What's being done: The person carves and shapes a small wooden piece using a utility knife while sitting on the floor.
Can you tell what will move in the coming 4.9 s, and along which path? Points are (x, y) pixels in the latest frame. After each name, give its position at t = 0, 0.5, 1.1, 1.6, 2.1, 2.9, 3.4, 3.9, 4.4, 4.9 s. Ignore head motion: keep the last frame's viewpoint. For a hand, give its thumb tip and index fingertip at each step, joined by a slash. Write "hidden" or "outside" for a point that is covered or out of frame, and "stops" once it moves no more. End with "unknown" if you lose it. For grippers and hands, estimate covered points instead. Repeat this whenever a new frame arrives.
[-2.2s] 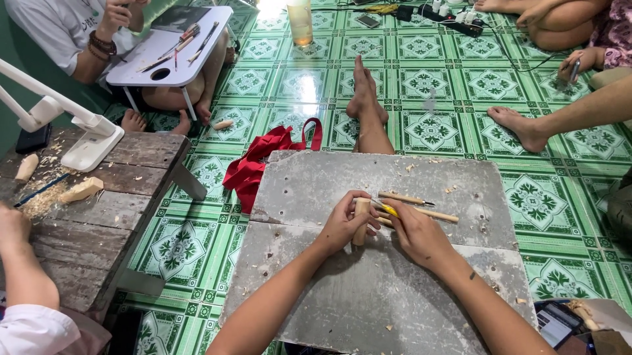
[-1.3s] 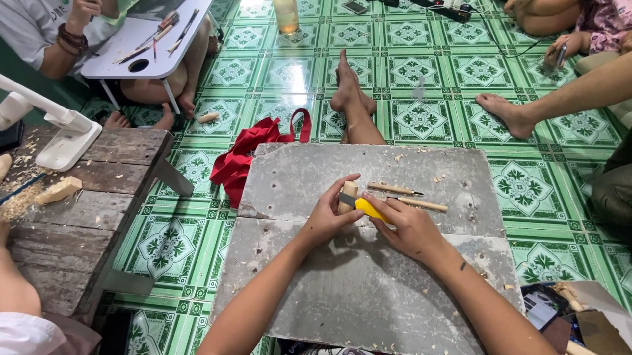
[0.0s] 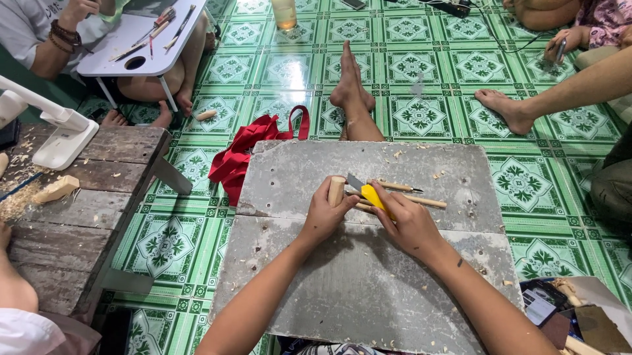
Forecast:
small wooden cylinder: (335, 194) (344, 204) stops
yellow utility knife: (372, 196) (363, 204) stops
left hand: (362, 196)/(349, 185) (368, 216)/(358, 200) (367, 215)/(359, 198) (368, 214)/(358, 197) (370, 209)/(353, 202) (369, 212)/(360, 198) (370, 210)/(358, 197) (369, 208)/(358, 191) (367, 207)/(358, 183) (367, 211)/(357, 199)
right hand: (375, 211)/(371, 181) (368, 215)/(361, 190) (369, 217)/(361, 192) stops

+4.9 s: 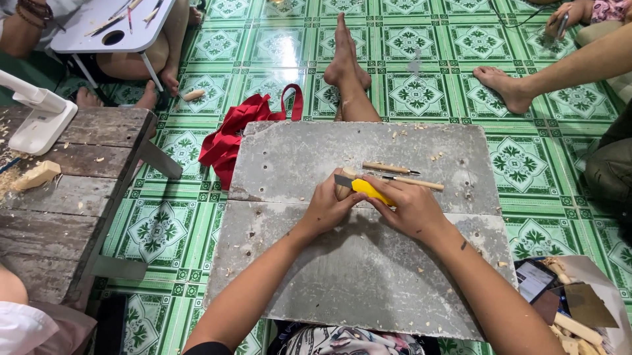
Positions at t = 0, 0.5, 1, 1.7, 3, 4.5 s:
left hand: (365, 196)/(354, 184) (365, 197)/(357, 179) (367, 189)/(354, 183) (365, 186)/(352, 184) (366, 195)/(353, 158) (365, 193)/(354, 167)

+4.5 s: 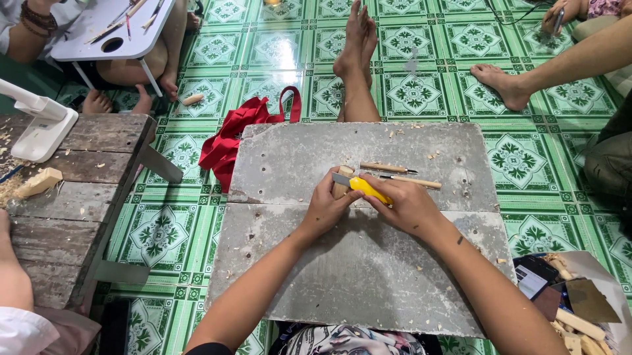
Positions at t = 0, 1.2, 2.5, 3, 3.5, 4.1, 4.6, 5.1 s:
small wooden cylinder: (341, 183) (341, 183) (339, 186) (340, 186) (336, 183) (323, 178) (323, 176) (333, 176)
left hand: (363, 192)/(352, 167) (363, 189)/(353, 170) (360, 189)/(350, 178) (363, 192)/(354, 169) (361, 184)/(348, 168) (341, 177)/(332, 163) (335, 179)/(330, 159) (344, 187)/(336, 158)
right hand: (368, 199)/(360, 176) (370, 197)/(363, 176) (369, 198)/(362, 175) (369, 200)/(361, 177) (371, 195)/(366, 169) (368, 203)/(357, 178) (369, 198)/(361, 174) (375, 194)/(373, 164)

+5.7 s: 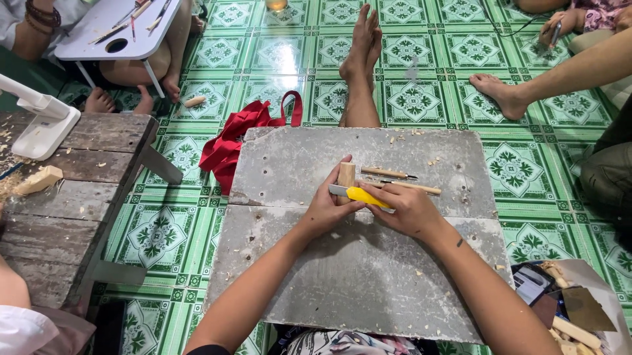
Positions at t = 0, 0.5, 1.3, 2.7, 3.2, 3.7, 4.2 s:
small wooden cylinder: (345, 182) (342, 183) (341, 186) (331, 184) (341, 183) (338, 185) (343, 182)
yellow utility knife: (359, 195) (358, 193) (359, 191) (363, 183) (362, 189) stops
left hand: (365, 204)/(351, 153) (366, 201)/(353, 157) (366, 200)/(355, 170) (358, 184)/(344, 186) (355, 191)/(350, 163) (357, 189)/(351, 171) (356, 195)/(349, 164)
right hand: (369, 205)/(361, 187) (369, 203)/(361, 186) (369, 202)/(362, 182) (369, 196)/(365, 172) (370, 201)/(363, 180) stops

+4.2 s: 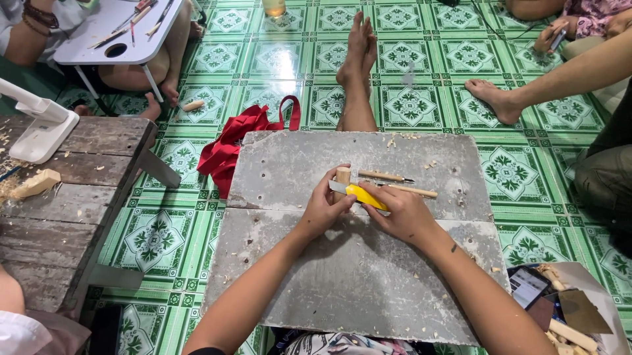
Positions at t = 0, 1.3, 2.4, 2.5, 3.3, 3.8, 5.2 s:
left hand: (355, 198)/(348, 168) (357, 198)/(349, 175) (359, 198)/(351, 180) (359, 195)/(351, 179) (362, 196)/(351, 188) (362, 196)/(351, 189) (351, 191)/(347, 169)
right hand: (367, 207)/(360, 185) (369, 205)/(362, 183) (370, 207)/(362, 184) (369, 206)/(363, 184) (369, 206)/(363, 182) (370, 203)/(364, 181) (370, 199)/(372, 199)

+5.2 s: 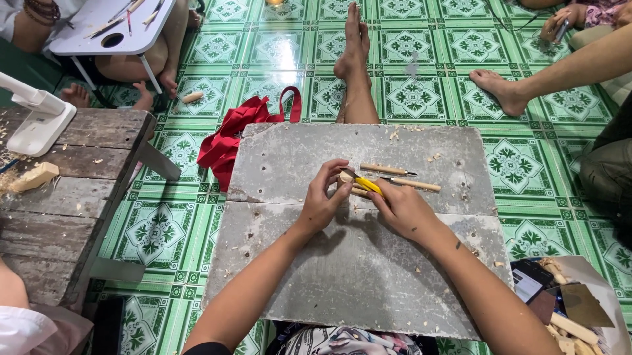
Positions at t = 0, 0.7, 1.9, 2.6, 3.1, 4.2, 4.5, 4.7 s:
yellow utility knife: (366, 183) (365, 187) (369, 185) (369, 181) (370, 183) (371, 183) (377, 167) (374, 172)
left hand: (353, 186)/(349, 163) (345, 172)/(346, 173) (345, 173)/(345, 176) (349, 188)/(345, 168) (351, 189)/(347, 169) (357, 194)/(352, 176) (350, 184)/(349, 166) (347, 182)/(348, 167)
right hand: (372, 194)/(374, 194) (371, 197)/(374, 200) (381, 195)/(379, 186) (386, 194)/(380, 183) (392, 193)/(380, 180) (390, 200)/(374, 182) (388, 182)/(375, 167) (380, 186)/(371, 172)

